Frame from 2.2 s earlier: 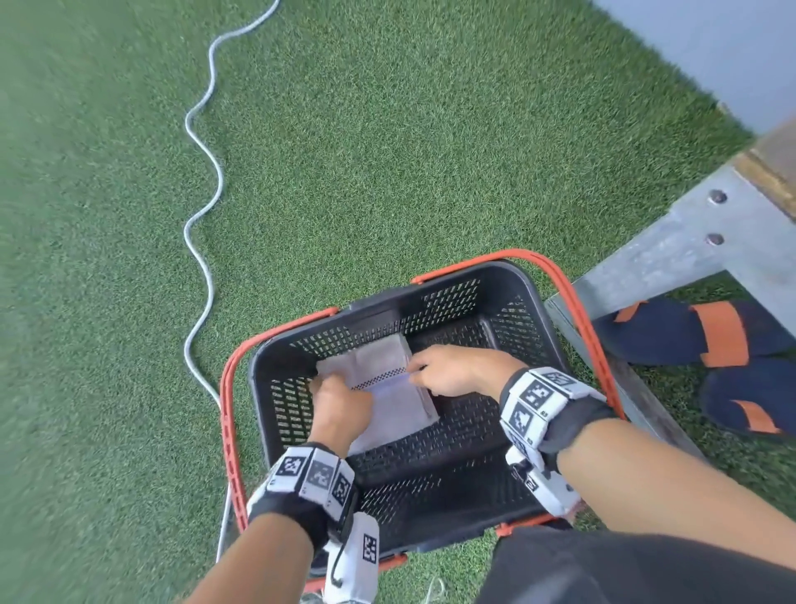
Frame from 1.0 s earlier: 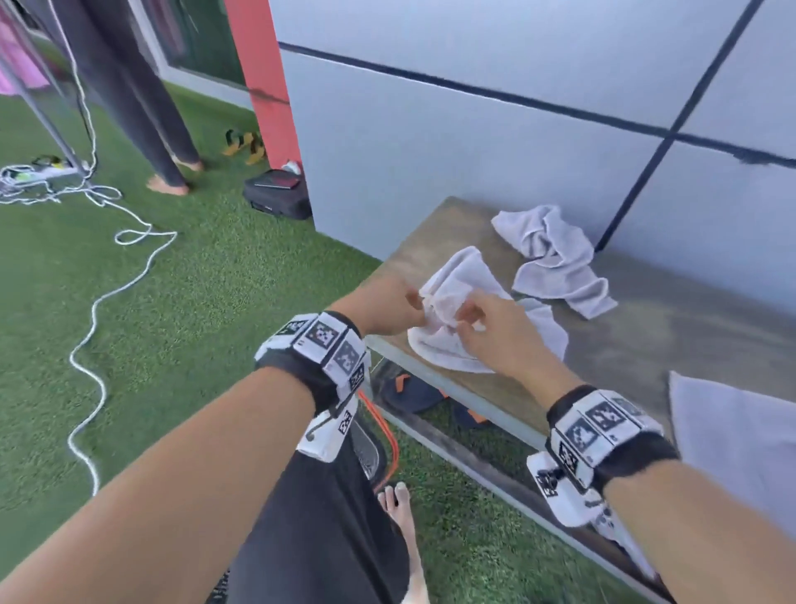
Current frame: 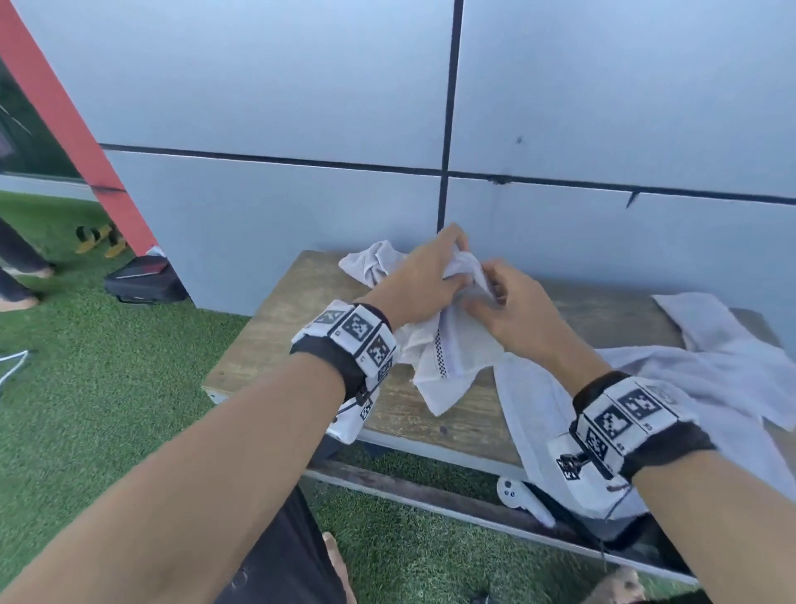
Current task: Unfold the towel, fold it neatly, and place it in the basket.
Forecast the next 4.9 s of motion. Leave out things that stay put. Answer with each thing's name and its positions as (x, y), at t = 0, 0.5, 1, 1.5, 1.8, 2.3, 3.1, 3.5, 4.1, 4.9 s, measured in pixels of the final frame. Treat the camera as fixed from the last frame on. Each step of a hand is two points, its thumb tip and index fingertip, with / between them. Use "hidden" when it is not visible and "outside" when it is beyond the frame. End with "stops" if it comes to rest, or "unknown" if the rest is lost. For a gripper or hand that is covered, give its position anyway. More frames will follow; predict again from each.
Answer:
small grey towel with checkered stripe: (448, 336) (512, 351) (495, 352) (435, 384) (421, 374) (478, 331) (533, 209) (533, 214) (548, 270) (561, 373)
left hand: (462, 275)/(465, 257) (534, 269)/(530, 256) (438, 244)/(429, 256) (382, 369)/(389, 376) (388, 381)/(391, 378) (468, 304)/(467, 308) (484, 152)/(486, 153) (465, 165)/(476, 164) (453, 247)/(459, 245) (458, 335)/(449, 344)
right hand: (462, 297)/(467, 284) (590, 282)/(571, 283) (614, 309)/(616, 317) (534, 359)/(524, 365) (484, 359)/(479, 365) (495, 297)/(503, 311) (624, 172)/(625, 176) (622, 181)/(623, 189) (658, 284)/(655, 284) (728, 378)/(722, 385)

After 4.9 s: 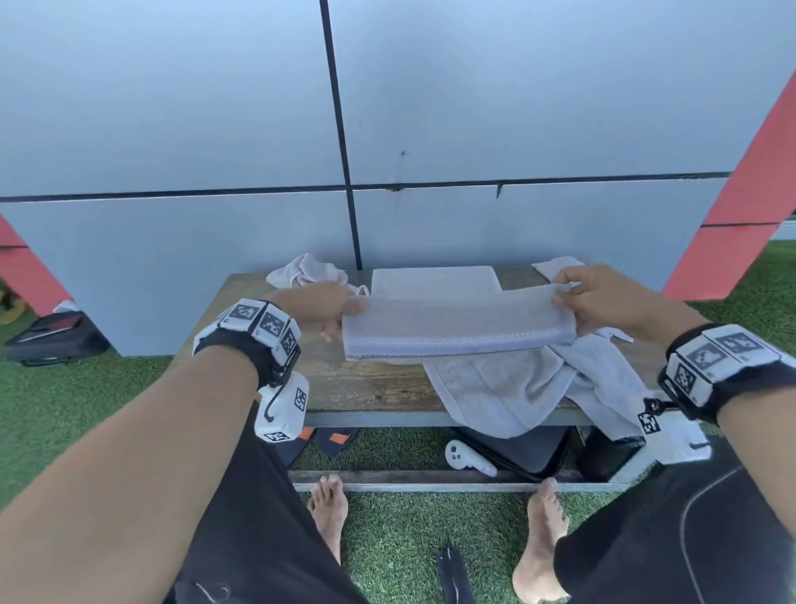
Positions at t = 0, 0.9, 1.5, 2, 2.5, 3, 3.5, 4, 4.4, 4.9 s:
small grey towel with checkered stripe: (450, 318) (445, 304) (444, 320) (442, 306) (435, 310) (447, 315) (446, 316) (448, 316) (447, 316) (455, 298)
left hand: (368, 304)/(365, 315) (380, 246)/(372, 252) (385, 267)/(383, 269) (373, 273)/(377, 271) (466, 322)/(462, 306) (462, 303)/(462, 303) (458, 307)/(456, 306) (461, 303)/(458, 303) (461, 304)/(455, 309) (408, 299)/(394, 309)
right hand: (555, 295)/(553, 301) (502, 241)/(507, 249) (482, 258)/(478, 261) (498, 267)/(497, 265) (473, 308)/(463, 302) (475, 305)/(469, 289) (469, 293)/(475, 286) (469, 293)/(475, 287) (465, 297)/(461, 289) (499, 244)/(492, 233)

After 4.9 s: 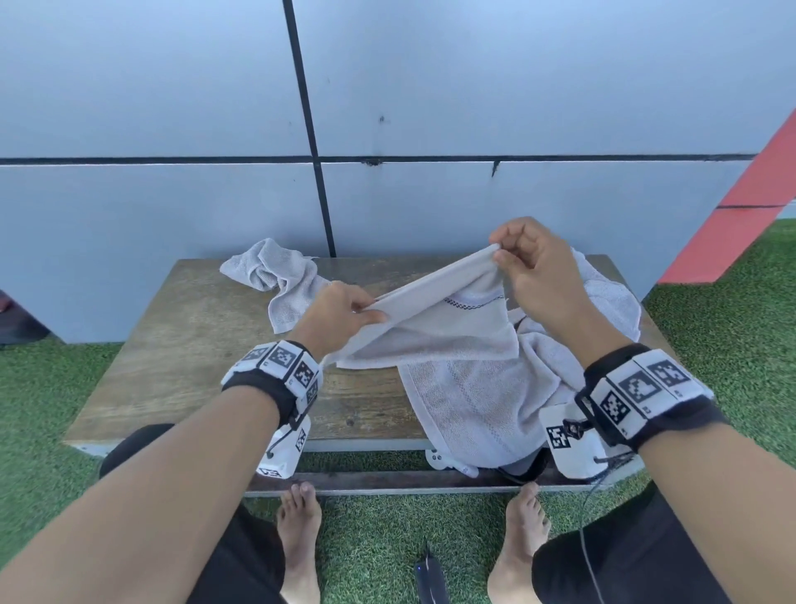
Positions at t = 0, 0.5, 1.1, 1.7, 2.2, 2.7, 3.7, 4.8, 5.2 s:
small grey towel with checkered stripe: (442, 319) (427, 309) (420, 303) (418, 202) (414, 344) (416, 333) (413, 333) (411, 329) (393, 304)
left hand: (386, 314)/(368, 327) (322, 306)/(309, 317) (314, 279)/(312, 274) (305, 125)/(304, 131) (324, 344)/(321, 349) (336, 310)/(332, 311) (333, 309)/(332, 312) (333, 304)/(336, 301) (295, 291)/(299, 294)
right hand: (499, 255)/(492, 243) (520, 239)/(516, 229) (533, 227)/(520, 218) (561, 121)/(548, 123) (518, 331)/(515, 336) (502, 290)/(496, 293) (476, 296)/(473, 299) (470, 289)/(472, 293) (470, 272)/(470, 268)

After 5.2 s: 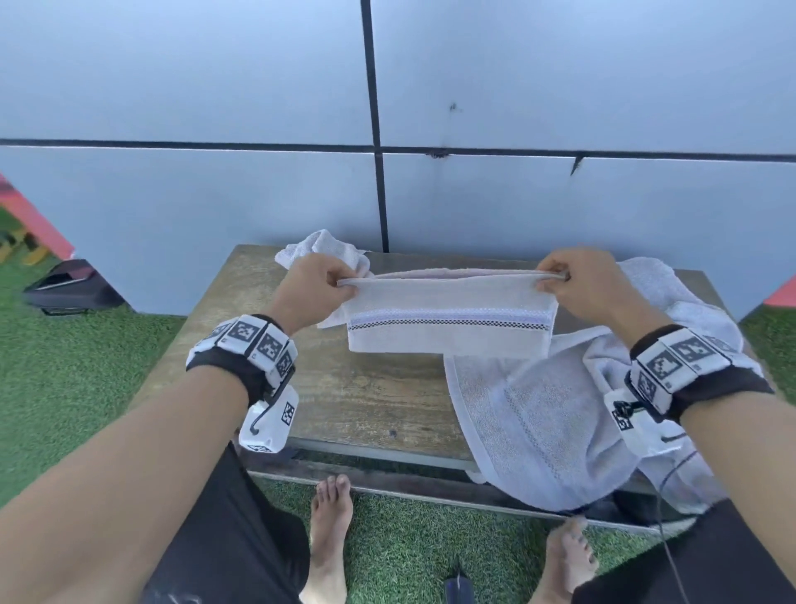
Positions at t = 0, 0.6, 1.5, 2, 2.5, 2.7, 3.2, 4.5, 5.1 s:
small grey towel with checkered stripe: (450, 314) (367, 341) (370, 401) (367, 380) (360, 365) (361, 366) stops
left hand: (347, 291)/(351, 295) (258, 345)/(261, 339) (279, 417)/(257, 434) (291, 387)/(272, 404) (305, 405)/(309, 387) (305, 402)/(300, 391) (274, 378)/(283, 380) (361, 360)/(358, 331) (328, 360)/(318, 331)
right hand: (540, 285)/(541, 280) (480, 351)/(479, 341) (453, 402)/(480, 408) (438, 381)/(460, 384) (405, 400)/(407, 384) (419, 392)/(418, 385) (454, 368)/(449, 371) (373, 363)/(373, 332) (395, 359)/(422, 326)

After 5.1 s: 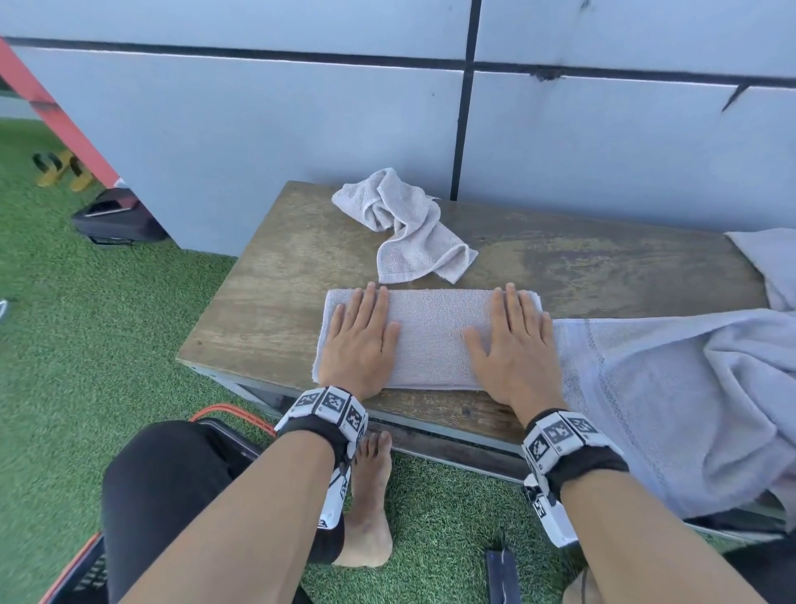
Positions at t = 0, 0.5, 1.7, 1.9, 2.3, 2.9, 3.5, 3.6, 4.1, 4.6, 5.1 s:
small grey towel with checkered stripe: (429, 338) (430, 339) (504, 336) (503, 335) (479, 385) (470, 367) (465, 358) (466, 359) (466, 354) (456, 354) (445, 351)
left hand: (393, 321)/(381, 287) (390, 321)/(369, 289) (443, 365)/(464, 322) (449, 346)/(464, 330) (438, 368)/(410, 392) (425, 330)/(416, 361) (423, 318)/(418, 344) (420, 317)/(410, 337) (467, 363)/(455, 320) (444, 354)/(432, 306) (451, 359)/(439, 320)
right hand: (471, 328)/(503, 292) (507, 323)/(520, 317) (486, 410)/(489, 375) (519, 385)/(538, 413) (518, 379)/(517, 394) (502, 335)/(523, 357) (509, 321)/(516, 342) (511, 319)/(521, 336) (478, 359)/(477, 318) (479, 366)/(483, 327) (461, 353)/(458, 315)

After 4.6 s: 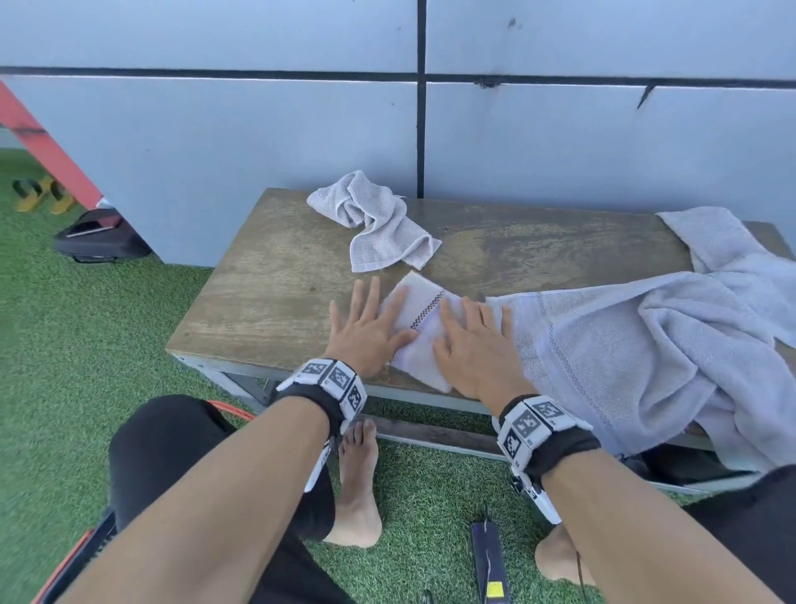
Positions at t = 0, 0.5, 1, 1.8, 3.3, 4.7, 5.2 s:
small grey towel with checkered stripe: (424, 326) (412, 324) (412, 334) (278, 352) (202, 485) (108, 561) hidden
left hand: (412, 327)/(401, 286) (419, 330)/(407, 298) (396, 334)/(380, 300) (302, 296)/(288, 275) (209, 496)/(210, 493) (86, 374)/(98, 383) (311, 266)/(313, 272)
right hand: (443, 334)/(447, 302) (428, 325)/(425, 294) (435, 323)/(439, 291) (349, 287)/(348, 300) (227, 462)/(212, 466) (233, 365)/(230, 360) (392, 301)/(394, 298)

